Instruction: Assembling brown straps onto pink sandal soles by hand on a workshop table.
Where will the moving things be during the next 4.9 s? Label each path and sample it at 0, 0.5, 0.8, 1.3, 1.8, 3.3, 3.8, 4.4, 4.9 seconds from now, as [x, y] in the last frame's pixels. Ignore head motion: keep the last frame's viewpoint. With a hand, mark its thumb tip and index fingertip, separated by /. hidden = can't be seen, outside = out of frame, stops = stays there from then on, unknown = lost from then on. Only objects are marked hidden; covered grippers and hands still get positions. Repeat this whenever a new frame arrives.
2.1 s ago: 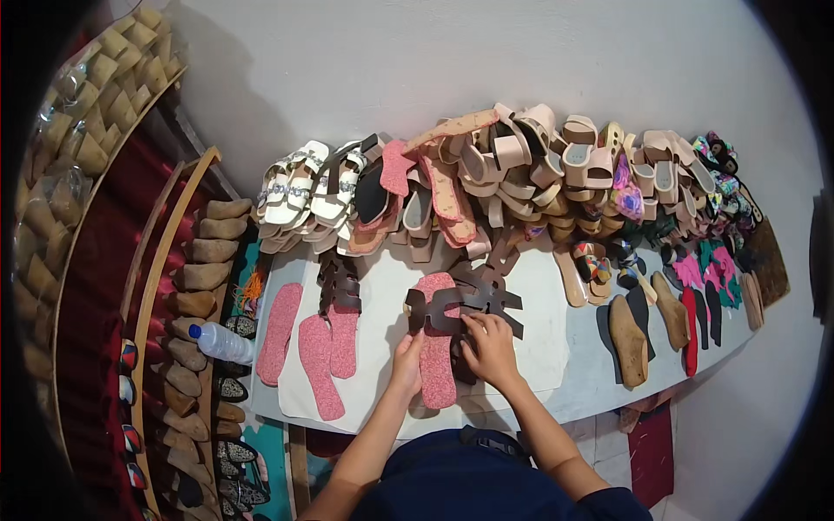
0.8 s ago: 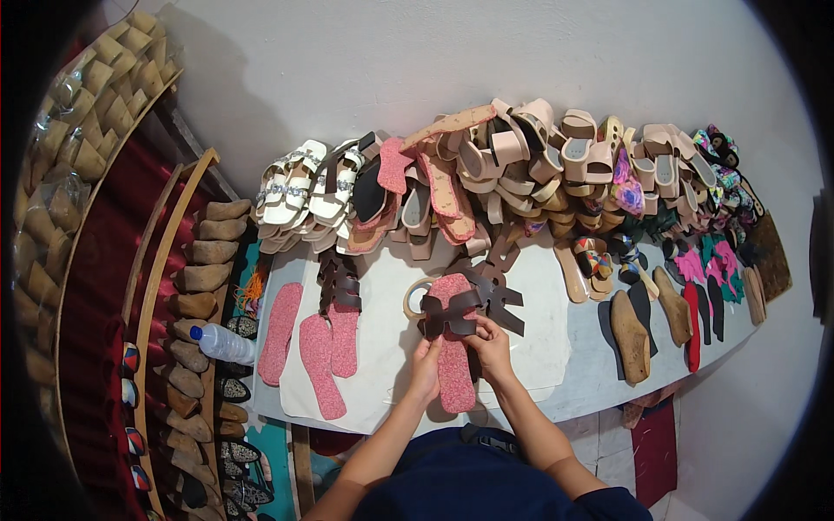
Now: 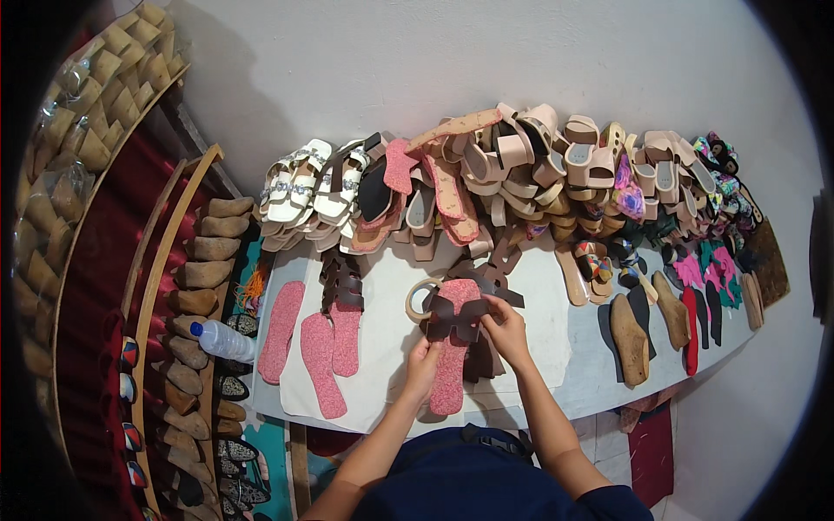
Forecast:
brown H-shaped strap: [455, 318] [459, 322] [461, 322] [450, 315] [450, 313] [443, 315] [456, 326] stops
right hand: [485, 316]/[486, 293] [495, 315]/[490, 295] [489, 316]/[488, 302] [485, 326]/[485, 305] [474, 332]/[476, 312] [479, 333]/[475, 311] [487, 317]/[481, 303] [494, 330]/[489, 310] [492, 328]/[491, 305]

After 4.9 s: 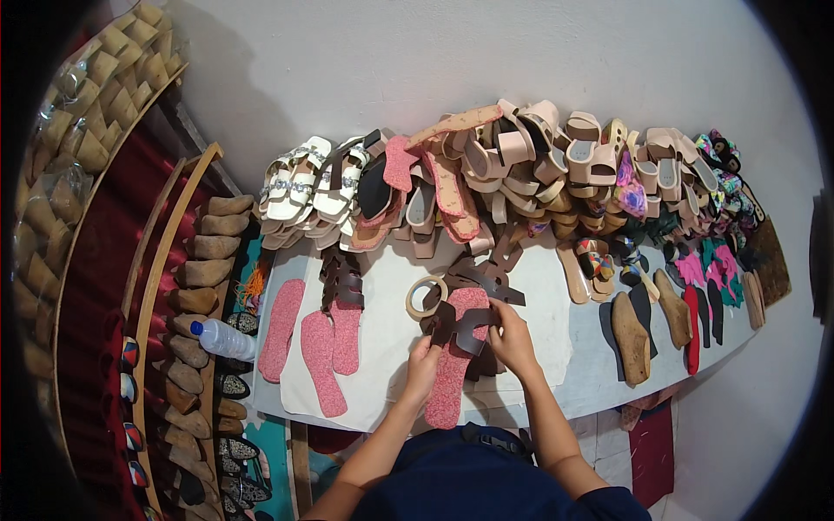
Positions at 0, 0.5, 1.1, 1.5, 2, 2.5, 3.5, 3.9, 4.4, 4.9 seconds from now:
pink sandal sole: [453, 358] [460, 357] [461, 357] [465, 359] [466, 358] [456, 354] [451, 357] [445, 359] [419, 348] [397, 314]
brown H-shaped strap: [461, 327] [464, 327] [465, 329] [470, 332] [471, 334] [454, 321] [446, 326] [441, 330] [407, 318] [400, 284]
left hand: [439, 345]/[446, 336] [444, 345]/[448, 334] [445, 343]/[449, 336] [448, 343]/[450, 339] [450, 347]/[451, 341] [438, 342]/[442, 339] [425, 327]/[421, 314] [419, 329]/[423, 319] [385, 336]/[386, 320] [338, 355]/[338, 339]
right hand: [492, 326]/[492, 303] [488, 323]/[481, 314] [490, 324]/[481, 314] [485, 325]/[483, 317] [487, 324]/[486, 312] [478, 328]/[478, 307] [465, 345]/[460, 339] [457, 348]/[452, 342] [431, 372]/[425, 363] [404, 335]/[398, 320]

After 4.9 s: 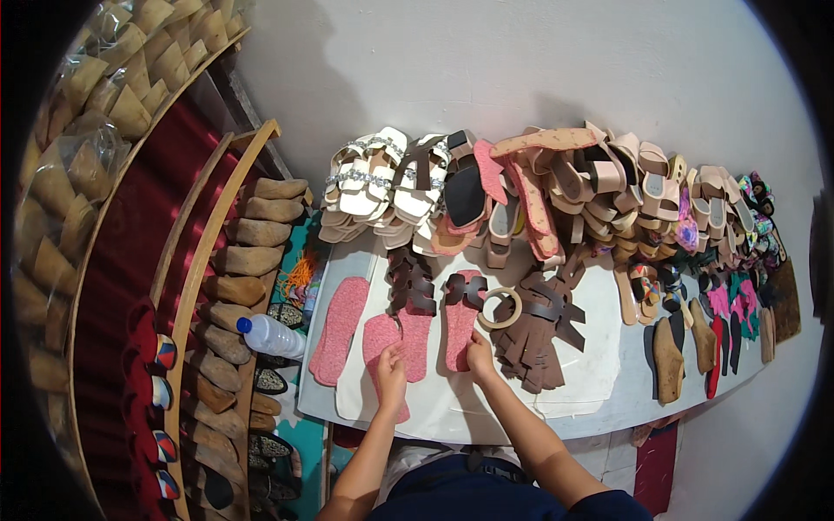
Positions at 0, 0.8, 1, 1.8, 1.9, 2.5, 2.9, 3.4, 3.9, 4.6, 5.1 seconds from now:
pink sandal sole: [460, 320] [464, 323] [454, 342] [448, 367] [448, 368] [448, 360] [465, 352] [499, 355] [515, 356] [511, 355] [507, 358]
brown H-shaped strap: [465, 290] [467, 297] [455, 315] [454, 330] [453, 330] [454, 329] [473, 325] [503, 328] [518, 326] [514, 322] [506, 325]
left hand: [400, 361]/[401, 343] [432, 356]/[433, 343] [442, 357]/[441, 343] [444, 367]/[437, 362] [445, 366]/[438, 362] [438, 360]/[440, 356] [453, 353]/[454, 351] [483, 348]/[480, 341] [488, 344]/[490, 328] [483, 344]/[483, 330] [482, 346]/[478, 335]
right hand: [466, 342]/[460, 326] [472, 354]/[474, 336] [462, 367]/[476, 347] [456, 342]/[451, 321] [457, 342]/[451, 321] [473, 353]/[487, 324] [484, 350]/[496, 335] [511, 353]/[528, 335] [528, 350]/[544, 329] [525, 343]/[534, 325] [519, 349]/[528, 329]

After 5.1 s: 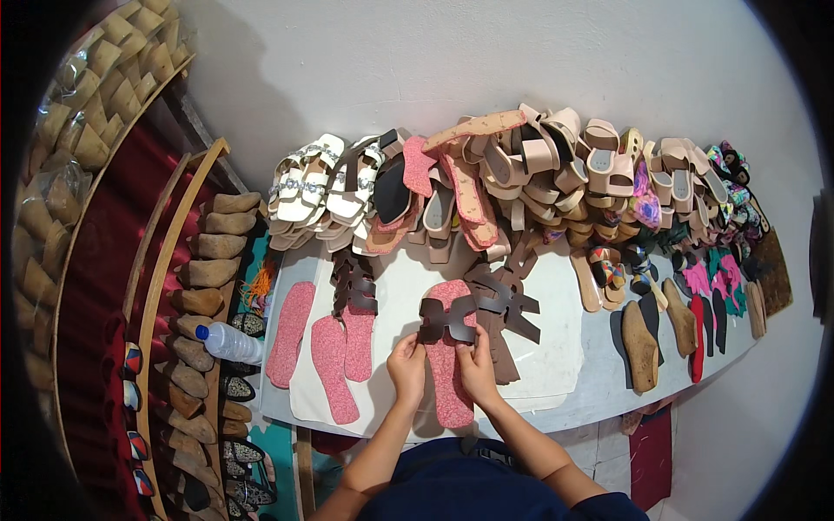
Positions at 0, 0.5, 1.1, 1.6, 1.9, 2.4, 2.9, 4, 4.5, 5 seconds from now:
pink sandal sole: [451, 354] [452, 353] [454, 352] [453, 351] [446, 355] [452, 361] [431, 347] [403, 301] stops
brown H-shaped strap: [447, 320] [445, 323] [450, 322] [450, 322] [446, 325] [449, 328] [427, 318] [404, 271] stops
pink sandal sole: [332, 370] [332, 370] [332, 370] [332, 370] [332, 370] [332, 370] [332, 370] [336, 366] [338, 362] [318, 354]
left hand: [424, 343]/[421, 332] [421, 351]/[419, 341] [427, 353]/[427, 340] [436, 346]/[433, 338] [430, 348]/[431, 342] [435, 350]/[437, 346] [418, 346]/[424, 343] [350, 357]/[348, 343] [336, 389]/[324, 370] [318, 371]/[321, 360]
right hand: [461, 344]/[471, 324] [461, 347]/[474, 325] [464, 347]/[476, 323] [463, 346]/[474, 323] [460, 345]/[459, 337] [464, 345]/[456, 347] [446, 356]/[442, 351] [411, 319]/[417, 301] [338, 403]/[345, 379] [321, 389]/[326, 371]

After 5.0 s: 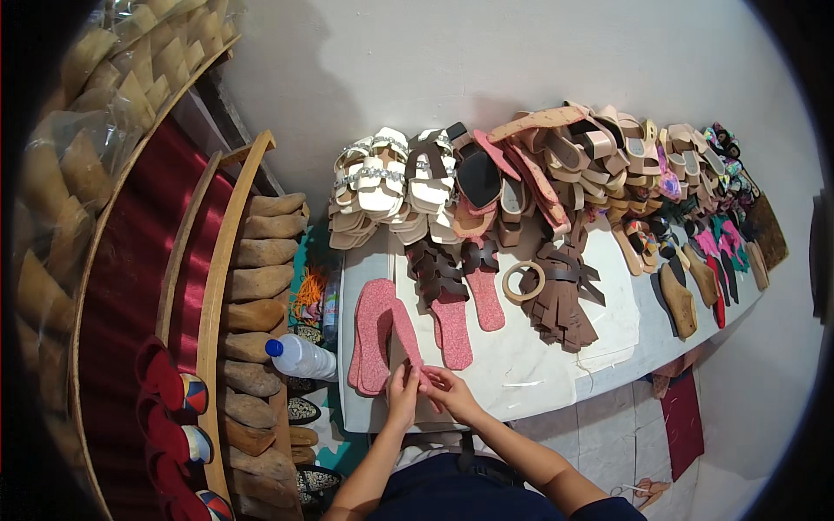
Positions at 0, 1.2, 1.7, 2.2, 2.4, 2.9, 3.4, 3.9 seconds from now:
pink sandal sole: [412, 352] [522, 305] [542, 305] [559, 301] [563, 301] [572, 304] [577, 308] [581, 317]
brown H-shaped strap: [566, 272] [561, 275] [548, 261] [564, 248] [544, 241] [549, 280] [547, 289] [553, 303]
left hand: [413, 369]/[411, 358] [500, 310]/[521, 309] [516, 309]/[539, 311] [534, 305]/[554, 306] [553, 315]/[552, 311] [565, 324]/[562, 315] stops
right hand: [425, 387]/[423, 368] [574, 296]/[576, 280] [575, 273]/[574, 247] [599, 247]/[593, 230] [590, 255]/[584, 232] [579, 293]/[583, 247] [582, 286]/[582, 259] [583, 273]/[577, 262]

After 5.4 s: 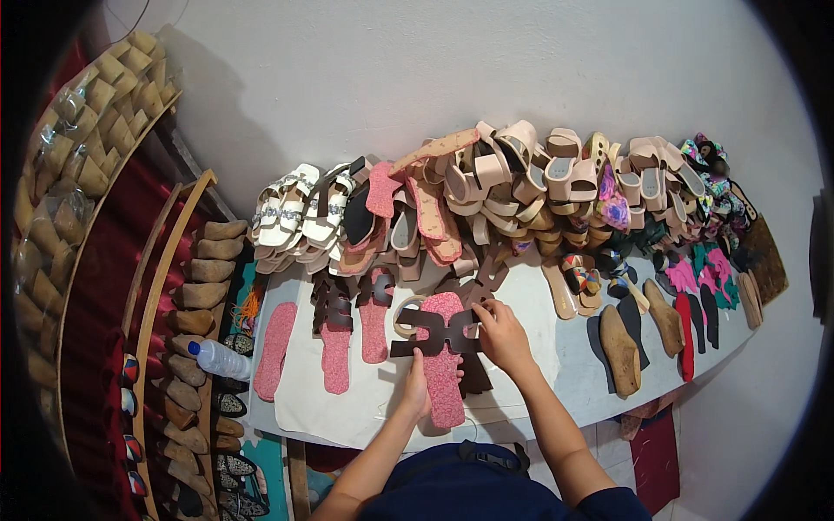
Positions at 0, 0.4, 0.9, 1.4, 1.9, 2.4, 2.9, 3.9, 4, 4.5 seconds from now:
pink sandal sole: [442, 359] [448, 361] [451, 360] [456, 357] [458, 359] [470, 357] stops
brown H-shaped strap: [443, 332] [446, 335] [448, 336] [452, 334] [455, 335] [464, 330] stops
left hand: [415, 349]/[450, 349] [421, 350]/[452, 353] [424, 350]/[455, 351] [426, 347]/[455, 345] [433, 348]/[462, 347] [430, 349]/[433, 344] [423, 315]/[426, 314] [439, 329]/[444, 318] [440, 329]/[445, 318] [439, 332]/[447, 326]
right hand: [485, 327]/[479, 307] [478, 329]/[474, 312] [476, 327]/[474, 314] [476, 327]/[470, 318] [482, 330]/[475, 326] [491, 329]/[486, 326] [489, 328]/[485, 323] [482, 323]/[480, 322] stops

